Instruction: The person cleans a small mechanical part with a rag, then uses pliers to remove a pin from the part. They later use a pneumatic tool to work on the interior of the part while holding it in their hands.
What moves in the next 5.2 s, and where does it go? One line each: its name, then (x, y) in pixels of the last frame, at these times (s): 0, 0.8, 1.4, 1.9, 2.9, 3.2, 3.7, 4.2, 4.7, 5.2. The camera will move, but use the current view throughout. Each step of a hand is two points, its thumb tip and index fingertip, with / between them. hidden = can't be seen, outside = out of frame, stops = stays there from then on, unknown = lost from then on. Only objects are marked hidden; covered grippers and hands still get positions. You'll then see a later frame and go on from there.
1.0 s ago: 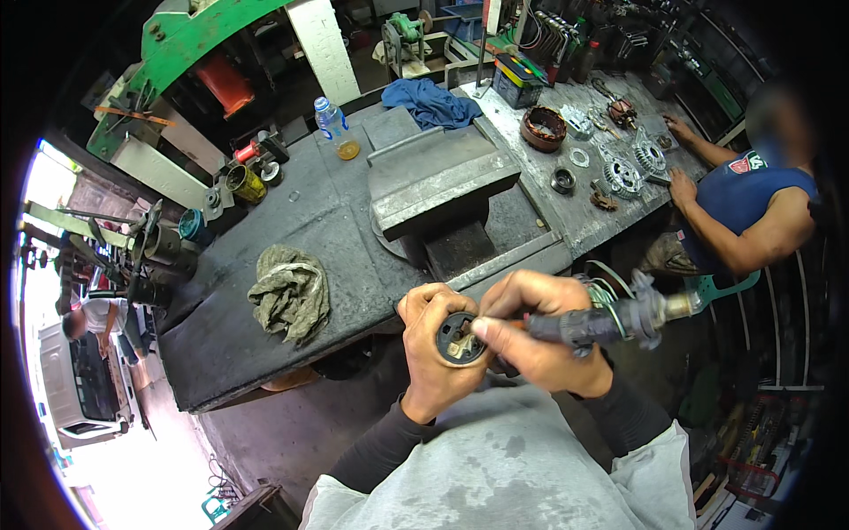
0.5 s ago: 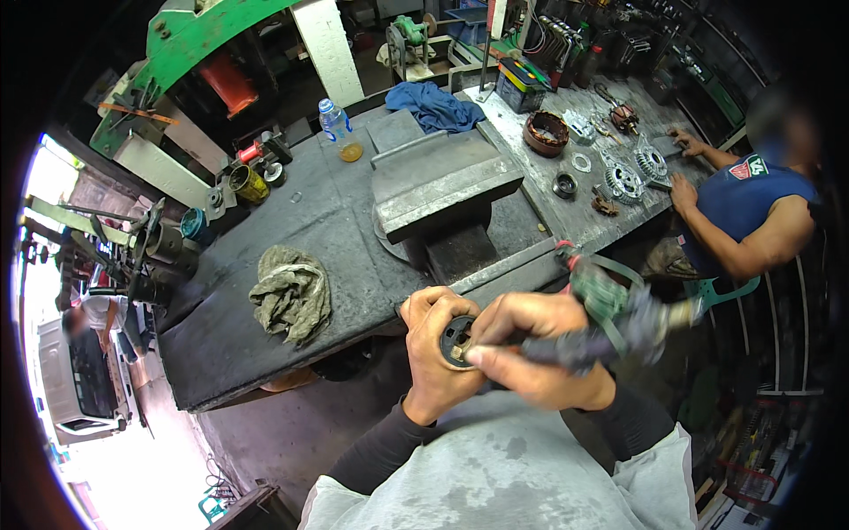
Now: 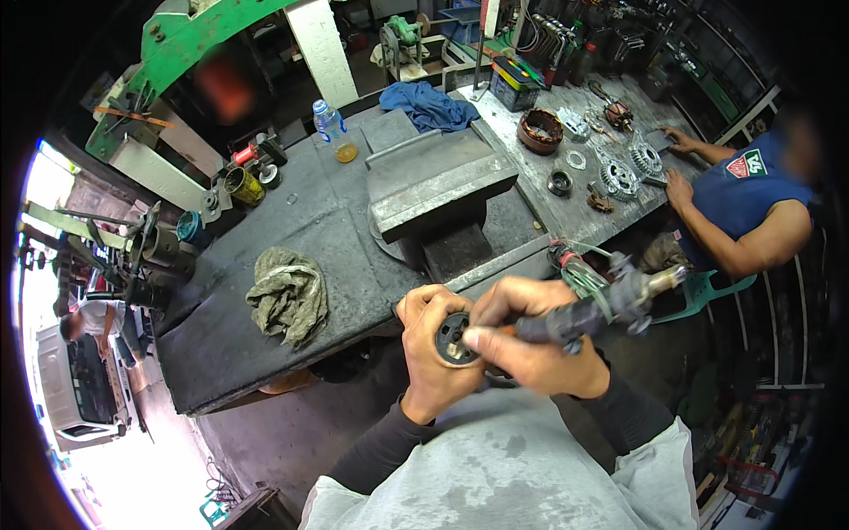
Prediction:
round black cylindrical part with brass contacts: (458, 339) (460, 343) (458, 338) (457, 338) (483, 328) (487, 320) (474, 299) (381, 378) (348, 405) (336, 415)
dark pointed hand tool with coiled green wire: (586, 314) (599, 320) (594, 333) (591, 347) (615, 325) (591, 318) hidden hidden hidden hidden
left hand: (499, 336)/(470, 315) (492, 337)/(469, 319) (496, 333)/(470, 314) (493, 334)/(469, 315) (503, 330)/(482, 305) (504, 317)/(484, 295) (491, 294)/(465, 279) (370, 431)/(369, 427) (363, 403)/(359, 402) (380, 433)/(367, 407)
right hand: (475, 340)/(492, 336) (474, 345)/(493, 340) (472, 340)/(490, 335) (470, 345)/(486, 340) (489, 330)/(498, 326) (493, 326)/(500, 325) (552, 264)/(556, 264) (513, 293)/(519, 288) (452, 335)/(458, 326) (404, 436)/(400, 423)

